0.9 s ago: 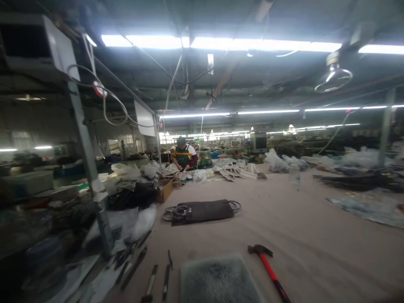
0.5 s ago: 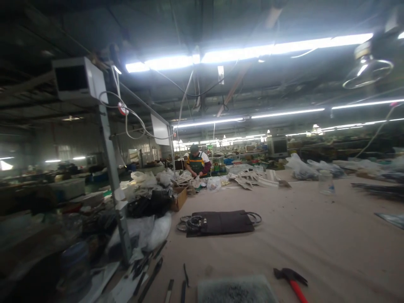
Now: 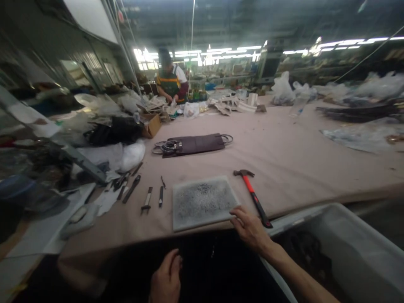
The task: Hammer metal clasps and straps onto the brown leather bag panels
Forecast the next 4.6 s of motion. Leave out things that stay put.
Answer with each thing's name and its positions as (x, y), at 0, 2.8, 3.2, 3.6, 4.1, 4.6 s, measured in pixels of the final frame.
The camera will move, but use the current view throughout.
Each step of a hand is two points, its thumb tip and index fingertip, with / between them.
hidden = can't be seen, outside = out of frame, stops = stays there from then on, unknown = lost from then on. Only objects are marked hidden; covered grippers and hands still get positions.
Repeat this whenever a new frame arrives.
brown leather bag panel with handles: hidden (263, 137) (237, 141) (210, 172) (209, 173) (202, 176)
left hand: (177, 256)/(178, 251) (204, 183)/(196, 167) (215, 199)/(207, 189) (201, 210)/(201, 206) (216, 226)/(220, 224) (223, 230)/(223, 235)

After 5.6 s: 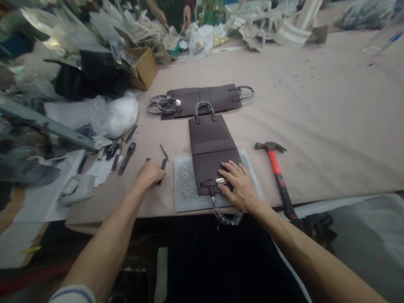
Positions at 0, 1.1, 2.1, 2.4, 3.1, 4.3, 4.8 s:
red and black claw hammer: (278, 173) (278, 173) (278, 173) (278, 173) (278, 173) (283, 171) (350, 170)
two-pronged metal punch: (148, 164) (166, 172) (188, 174) (188, 176) (193, 179) (204, 177) (204, 177)
left hand: (163, 174)/(160, 175) (175, 173)/(170, 172) (197, 177)/(194, 174) (197, 179)/(195, 177) (200, 181)/(200, 178) (205, 182)/(208, 181) (205, 183)/(208, 182)
right hand: (219, 184)/(218, 172) (220, 184)/(218, 172) (220, 184)/(218, 172) (220, 184)/(218, 172) (220, 185)/(218, 172) (276, 165)/(276, 174) (295, 177)/(291, 188)

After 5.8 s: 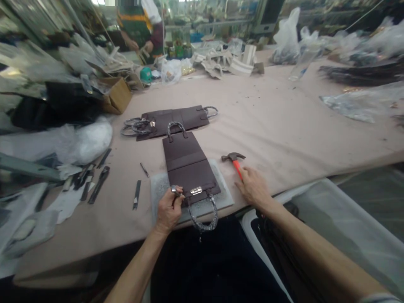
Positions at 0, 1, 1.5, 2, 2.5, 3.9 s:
red and black claw hammer: (241, 176) (244, 180) (244, 180) (244, 180) (244, 180) (255, 174)
two-pronged metal punch: (177, 193) (187, 181) (194, 184) (196, 186) (195, 188) (206, 184)
left hand: (180, 195)/(182, 192) (197, 183)/(196, 181) (203, 186)/(202, 183) (204, 186)/(204, 183) (203, 187)/(204, 185) (206, 186)/(210, 183)
right hand: (235, 181)/(236, 175) (210, 198)/(210, 185) (216, 199)/(209, 194) (216, 198)/(209, 193) (217, 198)/(210, 192) (252, 178)/(262, 187)

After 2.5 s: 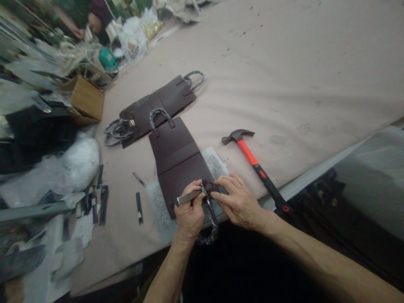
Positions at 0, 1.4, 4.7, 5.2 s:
brown leather bag panel with handles: (180, 162) (146, 200) stops
red and black claw hammer: (256, 165) (261, 182) (255, 160) (255, 160)
two-pronged metal punch: (191, 196) (209, 177) hidden hidden
left hand: (200, 191)/(201, 189) (205, 189)/(209, 184) (166, 176)/(174, 173) unknown
right hand: (222, 199)/(211, 195) (253, 210)/(278, 217) unknown

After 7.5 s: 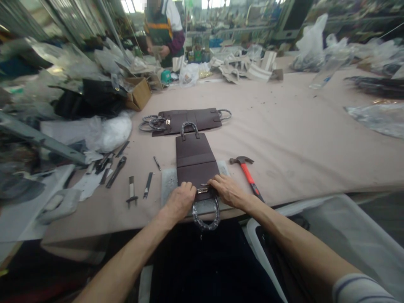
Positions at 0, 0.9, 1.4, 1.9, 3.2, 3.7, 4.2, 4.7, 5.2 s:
flat dark metal punch: (148, 185) (148, 185) (148, 185) (149, 184) (164, 179) (177, 182) (189, 188) (192, 189) (197, 188)
left hand: (191, 194)/(193, 195) (183, 198)/(191, 200) (165, 186)/(170, 182) (152, 182)/(146, 184) (172, 180)/(170, 176) (184, 183)/(182, 180) (194, 188)/(194, 186) (196, 188)/(197, 186) (199, 189)/(202, 187)
right hand: (218, 187)/(210, 186) (223, 193)/(212, 194) (212, 193)/(210, 188) (212, 189)/(209, 186) (212, 191)/(210, 187) (211, 192)/(210, 187) (212, 191)/(209, 187) (212, 192)/(210, 187) (217, 188)/(215, 184)

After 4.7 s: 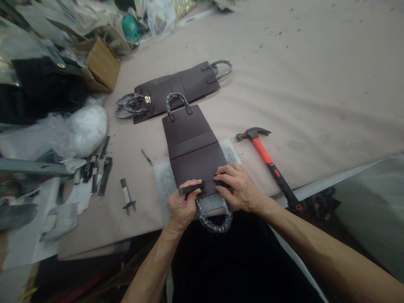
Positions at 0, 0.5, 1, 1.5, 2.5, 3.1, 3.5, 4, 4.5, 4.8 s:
red and black claw hammer: (270, 162) (270, 162) (276, 169) (250, 204) (263, 167) stops
flat dark metal punch: (191, 189) (197, 186) (197, 182) (199, 182) (198, 185) (191, 183) (187, 185) (193, 185) (197, 184) (206, 183)
left hand: (196, 186)/(197, 183) (200, 186)/(203, 183) (201, 186)/(204, 182) (202, 186)/(204, 183) (201, 188)/(203, 182) (196, 184)/(197, 180) (195, 185)/(195, 180) (199, 184)/(200, 180) (201, 183)/(203, 179) (205, 184)/(209, 179)
right hand: (217, 186)/(214, 181) (223, 182)/(220, 177) (263, 167)/(267, 165) (248, 214)/(265, 220) (226, 182)/(223, 169) (219, 189)/(214, 190) (219, 188)/(213, 190) (218, 189)/(211, 188) stops

